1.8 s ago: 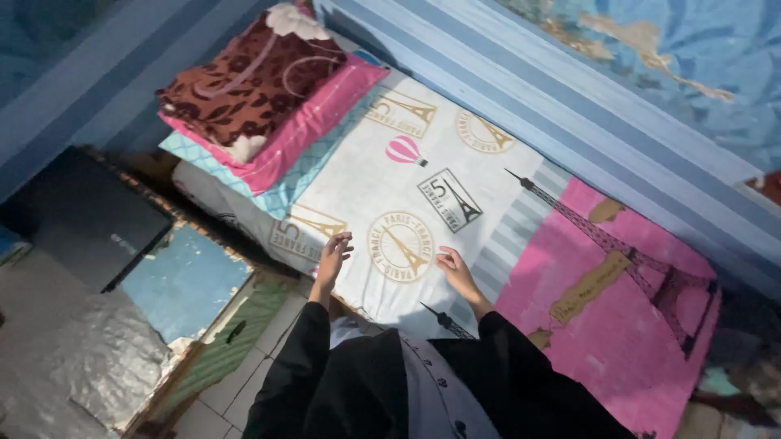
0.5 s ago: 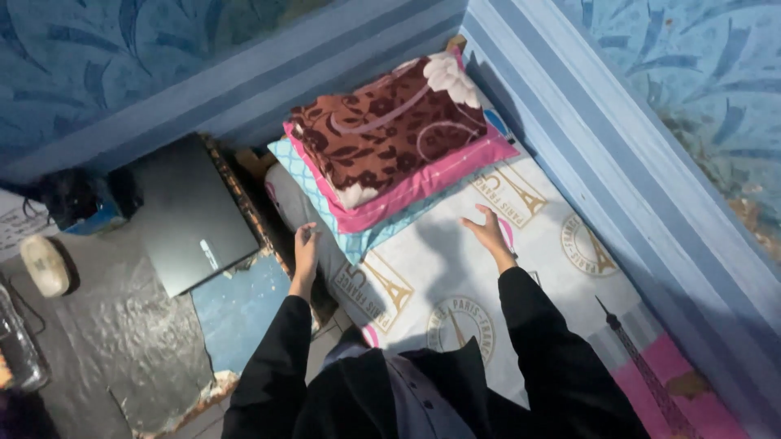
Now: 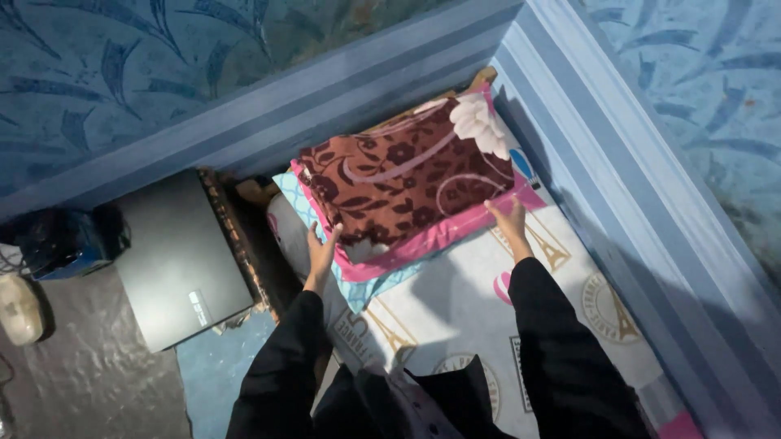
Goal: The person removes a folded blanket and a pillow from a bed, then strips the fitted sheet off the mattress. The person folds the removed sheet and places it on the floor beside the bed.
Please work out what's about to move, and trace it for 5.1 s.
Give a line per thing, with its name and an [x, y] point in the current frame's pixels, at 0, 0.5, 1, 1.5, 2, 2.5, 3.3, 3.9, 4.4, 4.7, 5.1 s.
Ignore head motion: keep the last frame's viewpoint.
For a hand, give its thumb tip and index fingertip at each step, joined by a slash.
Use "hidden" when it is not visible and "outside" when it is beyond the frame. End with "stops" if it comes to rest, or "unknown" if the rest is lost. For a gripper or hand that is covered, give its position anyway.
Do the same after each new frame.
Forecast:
folded brown floral blanket with pink pillow: [406, 177] [404, 178] [407, 180] [415, 189] [419, 236] [375, 334] [267, 406] [164, 400] [178, 361] [166, 365] [127, 388]
left hand: [342, 226]/[315, 223] [350, 189]/[308, 194] [347, 196]/[318, 194] [351, 205]/[325, 197] [333, 244]/[309, 227] [263, 379]/[239, 355] outside outside outside outside [227, 419]/[215, 396]
right hand: [485, 203]/[510, 197] [485, 145]/[514, 145] [481, 147]/[500, 161] [497, 164]/[513, 173] [528, 222]/[548, 239] [498, 329]/[515, 329] [337, 410]/[376, 386] [201, 433]/[263, 401] [229, 380]/[264, 345] [234, 398]/[259, 355] [331, 389]/[347, 354]

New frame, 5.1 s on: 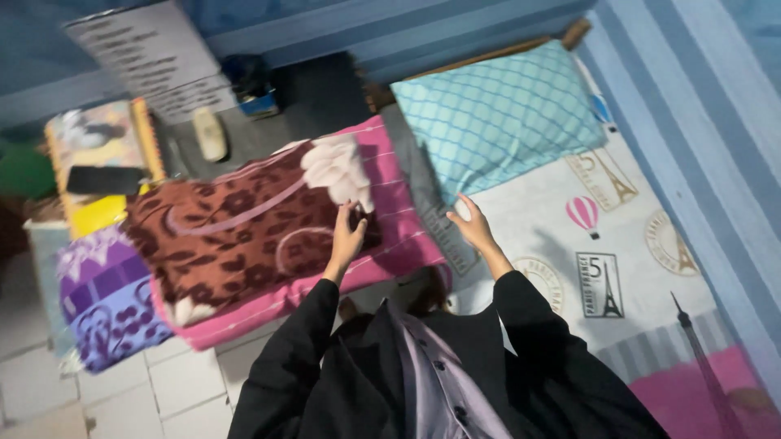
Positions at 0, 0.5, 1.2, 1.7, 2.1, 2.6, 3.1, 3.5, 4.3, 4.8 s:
light blue patterned pillow: [498, 118] [498, 118] [498, 118] [498, 118] [498, 118] [487, 105] [489, 108] [500, 101] [546, 156] [515, 188]
left hand: [365, 220]/[358, 202] [431, 211]/[434, 194] [451, 157]/[440, 141] [444, 142]/[428, 137] [443, 116]/[420, 122] [440, 109]/[411, 107] [442, 112]/[411, 113] [455, 93]/[424, 91] [479, 120]/[440, 106] [417, 169]/[372, 146]
right hand: [447, 213]/[459, 193] [539, 220]/[551, 210] [558, 178]/[571, 174] [556, 136]/[573, 133] [556, 106]/[580, 101] [549, 91]/[576, 92] [556, 91]/[568, 97] [575, 93]/[581, 97] [664, 183]/[667, 203] [671, 207]/[672, 227]

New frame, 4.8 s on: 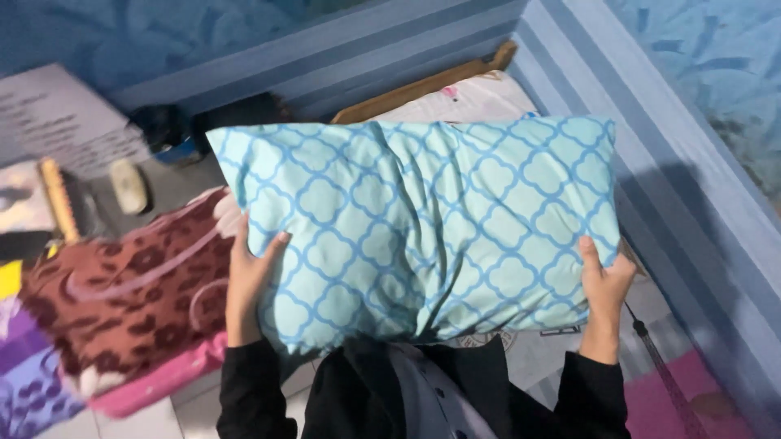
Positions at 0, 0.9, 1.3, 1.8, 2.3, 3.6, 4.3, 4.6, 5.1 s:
light blue patterned pillow: [421, 229] [184, 279] [214, 271] [205, 264] [190, 251] [190, 251] [190, 251] hidden hidden
left hand: [292, 228]/[251, 204] [0, 341]/outside [50, 318]/[29, 314] [146, 248]/[118, 229] [341, 225]/[333, 200] [455, 185]/[450, 170] [453, 153]/[454, 139] [461, 147]/[463, 132] [482, 139]/[485, 116]
right hand: [582, 236]/[587, 255] [306, 218]/[324, 227] [330, 225]/[353, 211] [356, 266]/[379, 246] [455, 298]/[472, 287] [502, 228]/[516, 219] [493, 184]/[504, 174] [493, 160]/[503, 151] [502, 121]/[510, 110]

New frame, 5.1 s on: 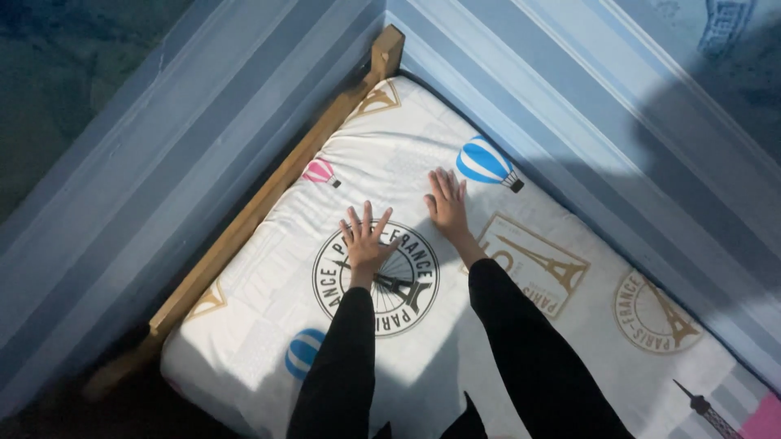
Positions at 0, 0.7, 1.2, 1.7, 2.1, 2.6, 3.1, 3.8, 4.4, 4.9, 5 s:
white and pink Paris-print fitted sheet: [464, 329] [450, 311] [448, 307] [446, 312] [449, 316] [455, 316] [453, 325] [456, 317] [459, 318] [464, 335] [468, 335]
right hand: [423, 197]/[429, 172] [423, 142]/[420, 139] [418, 132]/[419, 134] [416, 138]/[423, 159] [428, 173]/[433, 193] [427, 216]/[430, 240] [414, 216]/[424, 228] [427, 132]/[426, 131] [424, 140]/[426, 146] [411, 228]/[421, 237] [408, 240]/[421, 227]

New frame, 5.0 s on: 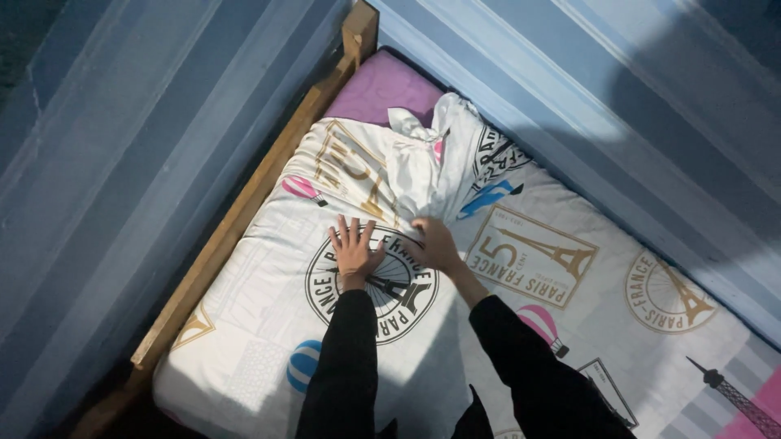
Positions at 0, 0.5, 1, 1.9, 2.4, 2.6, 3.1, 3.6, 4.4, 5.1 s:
white and pink Paris-print fitted sheet: [470, 335] [486, 340] [559, 376] [579, 409] [579, 399] [576, 405] [582, 427] [576, 411] [589, 421] [604, 412]
left hand: [383, 243]/[374, 219] [380, 242]/[376, 216] [379, 242]/[370, 223] [528, 264]/[536, 239] [527, 261]/[525, 253] [520, 275]/[524, 261] [535, 353]/[519, 358] [537, 353]/[531, 340] [591, 350]/[586, 331] [597, 332]/[593, 328]
right hand: [398, 240]/[411, 224] [467, 181]/[467, 174] [469, 251]/[471, 265] [475, 279]/[477, 271] [498, 313]/[499, 305] [497, 333]/[498, 326] [615, 312]/[637, 316] [603, 308]/[593, 315] [578, 370]/[573, 372] [665, 315]/[667, 321]

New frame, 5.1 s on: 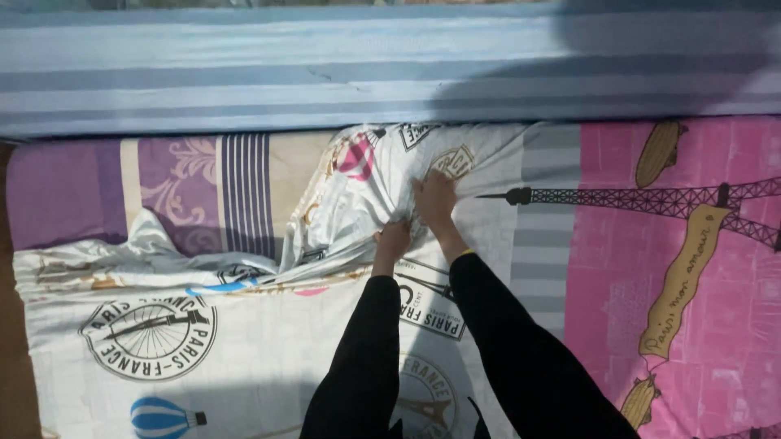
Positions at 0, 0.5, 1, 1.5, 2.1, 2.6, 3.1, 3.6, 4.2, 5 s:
white and pink Paris-print fitted sheet: [439, 299] [436, 292] [443, 291] [454, 311] [464, 314] [482, 318] [497, 321] [509, 321] [524, 325] [536, 312]
left hand: [404, 229]/[409, 227] [405, 228]/[407, 227] [406, 200]/[391, 183] [433, 209]/[428, 202] [445, 264]/[449, 266] [508, 255]/[509, 216] [520, 264]/[525, 212] [522, 262]/[522, 213] [514, 263]/[509, 214] [520, 260]/[506, 213]
right hand: [414, 178]/[430, 180] [418, 180]/[422, 182] [439, 207]/[447, 200] [472, 262]/[476, 272] [501, 163]/[524, 169] [533, 232]/[534, 229] [527, 221]/[558, 205] [529, 215]/[556, 205] [525, 231]/[549, 212] [609, 179]/[605, 163]

